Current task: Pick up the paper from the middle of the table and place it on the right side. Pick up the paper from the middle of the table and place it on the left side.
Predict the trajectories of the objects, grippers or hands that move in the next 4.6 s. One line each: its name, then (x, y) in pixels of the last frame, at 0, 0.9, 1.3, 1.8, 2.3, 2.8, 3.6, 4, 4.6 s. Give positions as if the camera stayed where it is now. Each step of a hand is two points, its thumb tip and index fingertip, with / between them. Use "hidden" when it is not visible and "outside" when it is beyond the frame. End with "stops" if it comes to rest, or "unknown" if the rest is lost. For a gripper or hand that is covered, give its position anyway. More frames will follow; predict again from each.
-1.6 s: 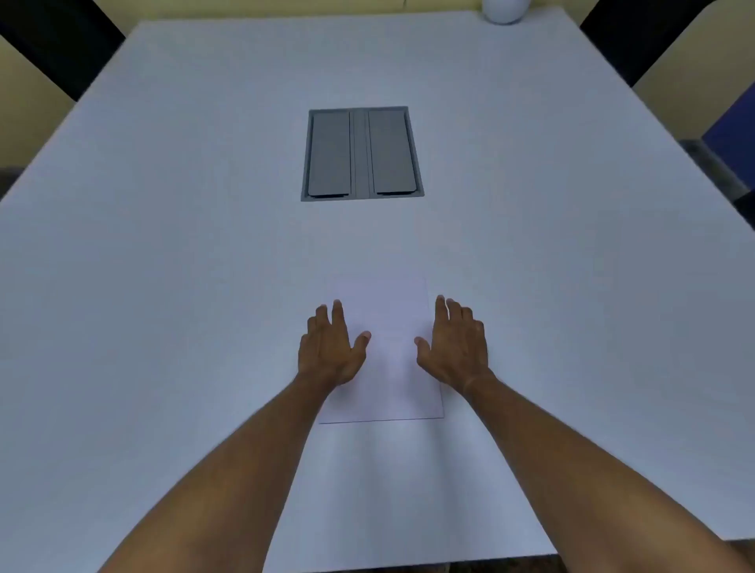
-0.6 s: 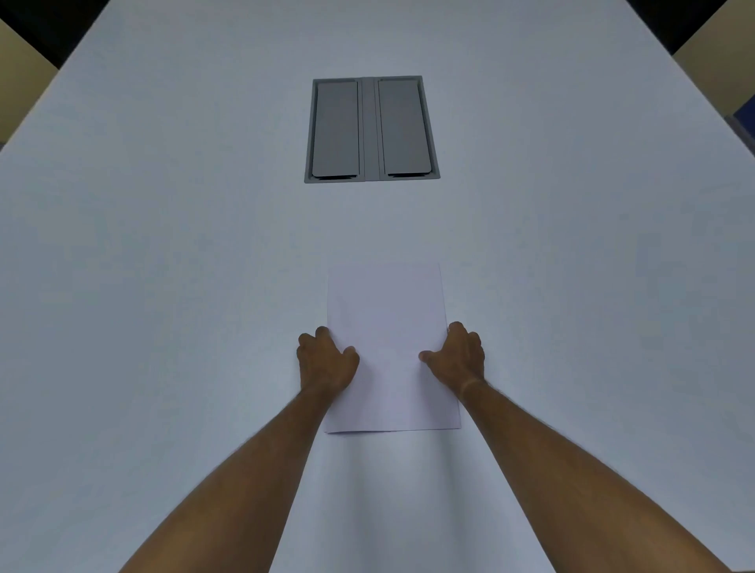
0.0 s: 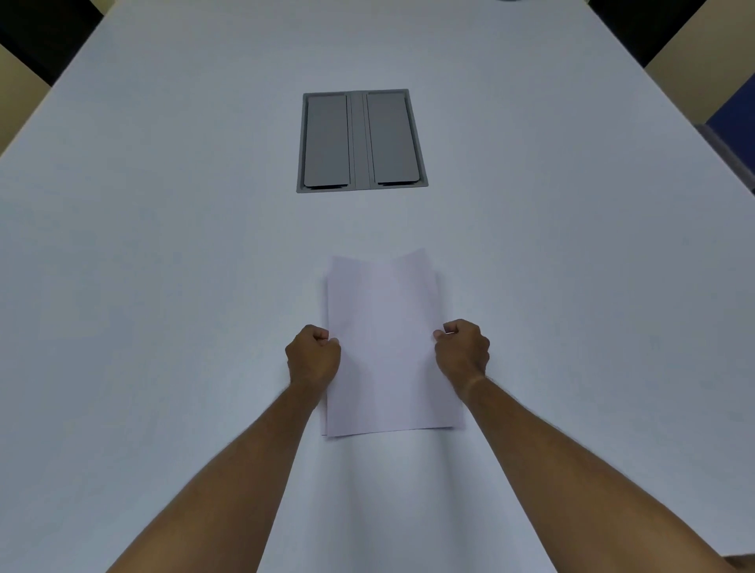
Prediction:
white paper sheet: (386, 344) (528, 298) (731, 351) outside outside outside (731, 274) (703, 283) (699, 284)
left hand: (329, 342)/(330, 336) (452, 280)/(449, 283) (635, 314)/(627, 319) outside outside (710, 193)/(705, 206) (649, 268)/(647, 270) (629, 273)/(631, 277) (625, 278)/(627, 282)
right hand: (440, 333)/(443, 329) (623, 317)/(624, 318) outside outside outside outside outside outside (749, 274)/outside

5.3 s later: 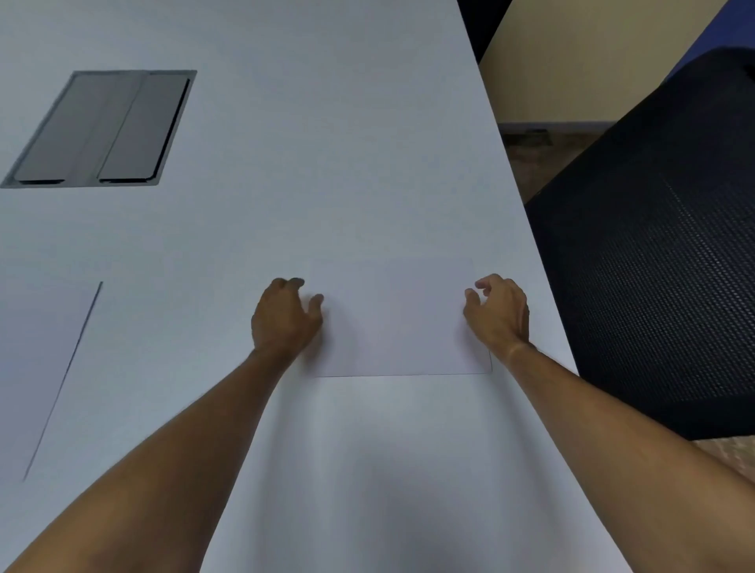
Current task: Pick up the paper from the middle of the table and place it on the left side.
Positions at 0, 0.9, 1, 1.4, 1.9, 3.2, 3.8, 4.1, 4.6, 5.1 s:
white paper sheet: (35, 366) (35, 366) (35, 366) (35, 366) (35, 366) (35, 366) (35, 366) (27, 374) (24, 376) (23, 379)
left hand: (317, 296)/(299, 282) (288, 348)/(226, 265) (261, 384)/(188, 295) outside outside outside outside outside outside outside
right hand: (472, 292)/(478, 285) (362, 347)/(413, 265) (340, 377)/(393, 286) (159, 541)/(215, 409) outside outside/(41, 346) outside/(52, 364) outside/(56, 359) (22, 363)/(56, 355) (39, 361)/(44, 365)

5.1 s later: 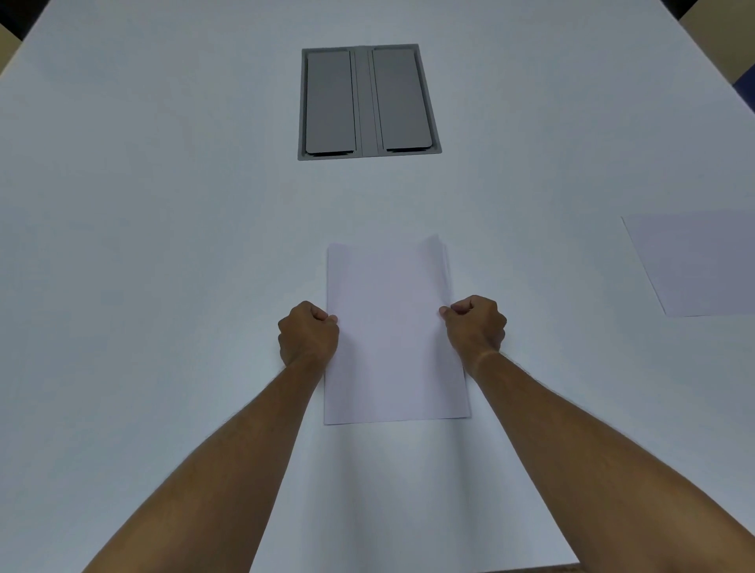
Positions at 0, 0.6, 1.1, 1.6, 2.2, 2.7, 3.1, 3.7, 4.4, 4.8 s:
white paper sheet: (392, 331) (393, 322) (361, 315) (219, 354) outside outside outside outside outside outside
left hand: (330, 316)/(326, 320) (326, 308)/(320, 307) (276, 305)/(274, 307) (95, 354)/(88, 359) outside outside outside outside outside outside
right hand: (445, 309)/(450, 313) (448, 296)/(456, 291) (429, 296)/(435, 289) (310, 303)/(315, 296) outside outside outside outside outside (11, 257)/(24, 257)

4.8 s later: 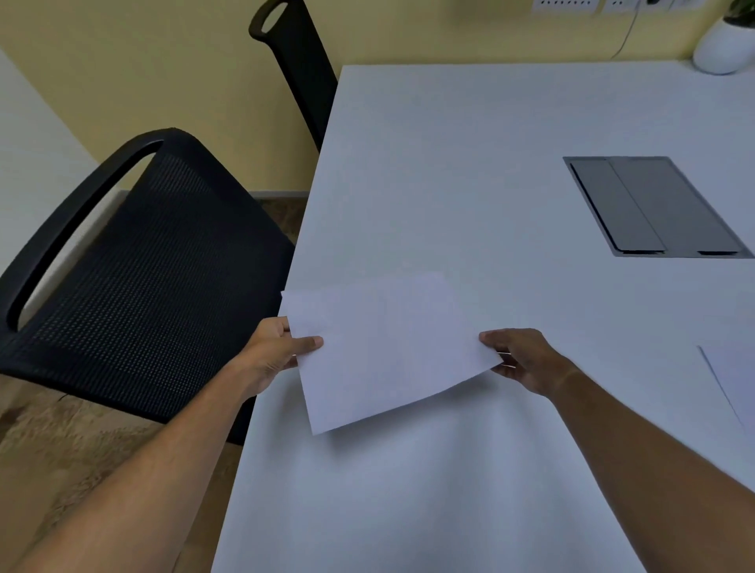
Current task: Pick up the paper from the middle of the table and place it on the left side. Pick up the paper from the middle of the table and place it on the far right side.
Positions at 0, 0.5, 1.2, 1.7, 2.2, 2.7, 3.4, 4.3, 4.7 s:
left hand: (322, 341)/(322, 325) (324, 323)/(311, 324) (314, 334)/(308, 333) (317, 331)/(313, 331) (319, 333)/(313, 334) (384, 334)/(370, 324) (652, 427)/(622, 324) outside outside
right hand: (481, 340)/(479, 339) (477, 365)/(477, 366) (463, 376)/(467, 376) (461, 377)/(468, 377) (464, 379)/(473, 376) (502, 362)/(512, 353) (695, 451)/outside outside outside

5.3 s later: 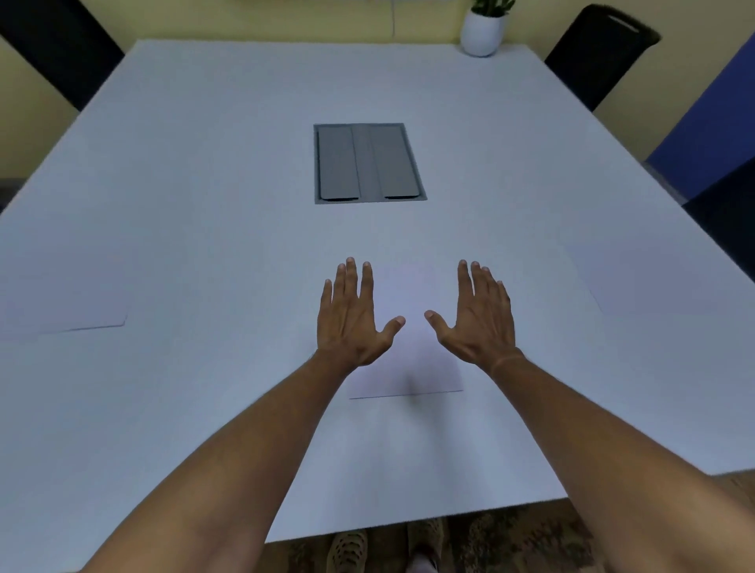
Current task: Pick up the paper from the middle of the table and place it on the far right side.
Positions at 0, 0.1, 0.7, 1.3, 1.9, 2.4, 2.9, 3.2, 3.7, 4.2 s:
white paper sheet: (403, 328) (403, 328) (403, 328) (396, 326) (395, 330) (398, 330) (424, 279) (480, 233) (669, 165) outside
left hand: (401, 313)/(363, 262) (400, 316)/(360, 267) (369, 335)/(339, 322) (360, 332)/(346, 331) (349, 328)/(345, 328) (352, 321)/(351, 323) (379, 272)/(378, 282) (427, 218)/(426, 218) (603, 116)/(606, 116) outside
right hand: (430, 309)/(467, 260) (428, 307)/(460, 260) (427, 329)/(445, 322) (424, 335)/(446, 320) (426, 331)/(446, 315) (440, 312)/(446, 309) (475, 273)/(477, 268) (544, 229)/(551, 224) outside outside

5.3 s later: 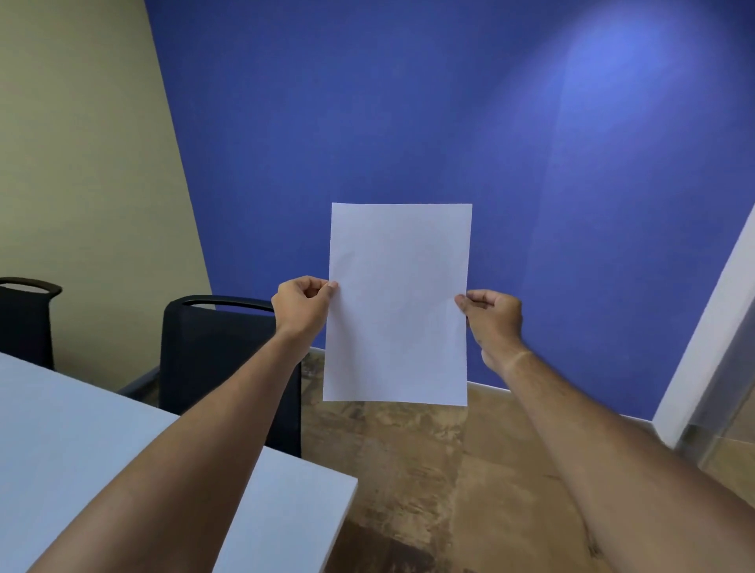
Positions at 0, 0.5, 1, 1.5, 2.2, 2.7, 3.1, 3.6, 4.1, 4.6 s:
white paper sheet: (398, 304) (377, 254) (340, 236) (273, 229) (172, 228) (111, 241) (26, 254) outside outside outside
left hand: (332, 280)/(334, 288) (332, 242)/(333, 247) (305, 232)/(305, 236) (240, 228)/(241, 231) (146, 229)/(147, 232) (86, 245)/(89, 247) outside/(0, 259) outside outside outside
right hand: (458, 297)/(460, 297) (414, 250)/(416, 248) (368, 229)/(368, 228) (296, 223)/(296, 223) (187, 220)/(190, 218) (121, 232)/(122, 230) (39, 243)/(38, 244) outside outside outside

